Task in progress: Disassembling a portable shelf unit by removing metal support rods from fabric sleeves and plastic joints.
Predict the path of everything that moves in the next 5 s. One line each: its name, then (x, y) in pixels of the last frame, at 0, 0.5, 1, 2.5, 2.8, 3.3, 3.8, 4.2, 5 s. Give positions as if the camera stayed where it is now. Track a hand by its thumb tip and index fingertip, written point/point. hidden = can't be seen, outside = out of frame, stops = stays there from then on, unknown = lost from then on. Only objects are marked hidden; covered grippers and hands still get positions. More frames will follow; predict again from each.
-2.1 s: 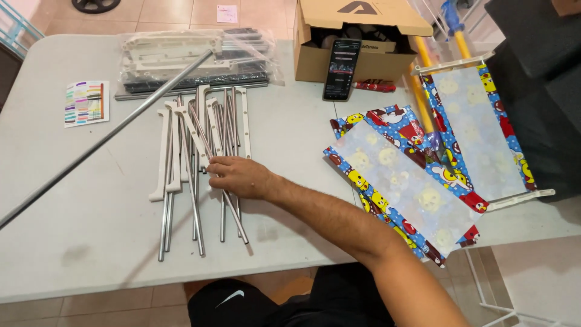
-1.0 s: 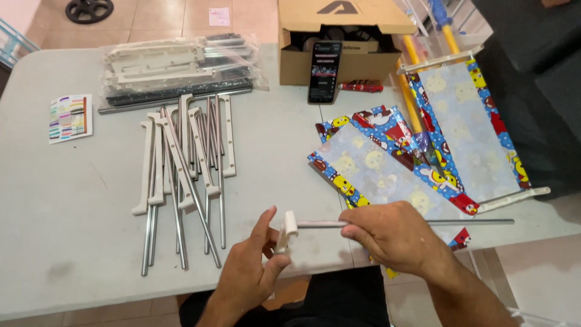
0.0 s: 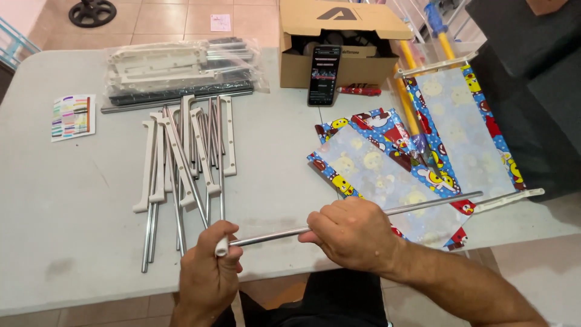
long metal rod: (356, 219) (352, 200) (219, 201) (190, 190) stops
white plastic side bracket: (225, 259) (192, 300) (158, 302) (182, 145) stops
left hand: (234, 250)/(235, 228) (190, 289)/(195, 272) (193, 296)/(188, 275) (271, 243)/(271, 231) (284, 214)/(277, 197) (284, 211)/(272, 194) stops
right hand: (300, 236)/(327, 231) (318, 207)/(315, 210) (213, 205)/(206, 206) (258, 179)/(257, 175) (267, 168)/(266, 174) (262, 170)/(261, 177) stops

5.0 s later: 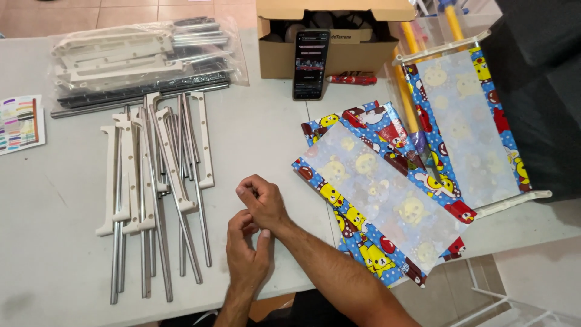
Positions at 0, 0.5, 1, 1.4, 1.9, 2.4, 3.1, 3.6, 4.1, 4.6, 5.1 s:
cartoon fabric shelf panel with rods: (467, 129) (467, 129) (467, 129) (467, 129) (467, 129) (475, 134) (336, 190) (112, 277) outside outside outside
white plastic side bracket: (511, 203) (511, 203) (511, 203) (511, 203) (501, 202) (524, 209) (453, 252) (312, 263) outside (308, 307) (288, 319)
white plastic side bracket: (442, 49) (442, 49) (442, 49) (442, 49) (442, 49) (435, 55) (226, 134) outside outside hidden hidden
stack of cartoon fabric sleeves: (383, 193) (383, 193) (380, 202) (384, 203) (389, 204) (393, 227) stops
left hand: (265, 232)/(252, 214) (273, 238)/(263, 218) (338, 229)/(330, 201) (351, 250)/(348, 221) (357, 251)/(349, 215) (356, 252)/(349, 218) (351, 293)/(345, 271) (257, 322)/(217, 294) outside outside outside
right hand: (239, 188)/(241, 194) (352, 242)/(357, 238) (469, 220)/(473, 212) (463, 253)/(459, 247) (492, 203)/(515, 207) (522, 202)/(518, 193) (449, 254)/(445, 232) outside/(321, 310) outside outside outside

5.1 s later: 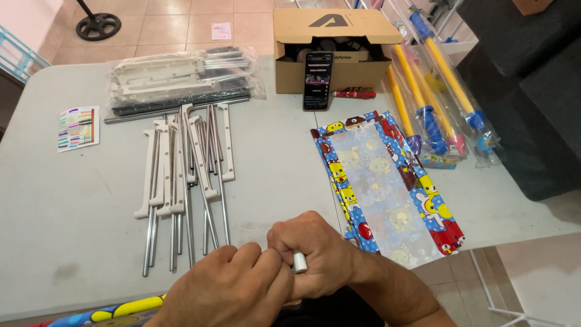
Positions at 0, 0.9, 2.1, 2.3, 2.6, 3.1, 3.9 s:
cartoon fabric shelf panel with rods: (127, 311) (175, 284) hidden hidden hidden (186, 275) (159, 257)
white plastic side bracket: (299, 263) (244, 240) (286, 294) (293, 306) (296, 289) (245, 231) (255, 178)
left hand: (269, 267)/(267, 274) (211, 175)/(186, 204) (253, 283)/(240, 307) (255, 284)/(239, 305) (249, 280)/(232, 293) (198, 192)/(188, 197) (216, 185)/(200, 204)
right hand: (273, 280)/(294, 260) (277, 315)/(274, 314) (269, 296)/(273, 293) (274, 300)/(279, 296) (270, 311)/(280, 273) outside/(263, 277) (268, 268)/(264, 219)

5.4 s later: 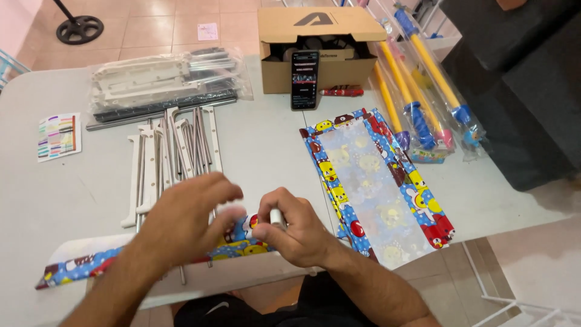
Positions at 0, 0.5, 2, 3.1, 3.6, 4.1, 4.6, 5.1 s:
cartoon fabric shelf panel with rods: (136, 254) (123, 276) outside (72, 248) (245, 231) (233, 242) (237, 236) (234, 257)
white plastic side bracket: hidden hidden hidden (4, 309) (136, 302) outside outside outside
white plastic side bracket: (277, 219) (270, 215) (305, 193) (200, 166) stops
left hand: (251, 219)/(242, 207) (254, 219)/(245, 230) (175, 242)/(163, 241) (310, 209)/(308, 214) (211, 219)/(206, 197) unknown
right hand: (255, 231)/(261, 222) (254, 222)/(258, 211) (302, 171)/(313, 162) (258, 217)/(257, 195) (301, 205)/(304, 204) (304, 205)/(309, 202) (306, 214)/(314, 199) (304, 222)/(319, 192)

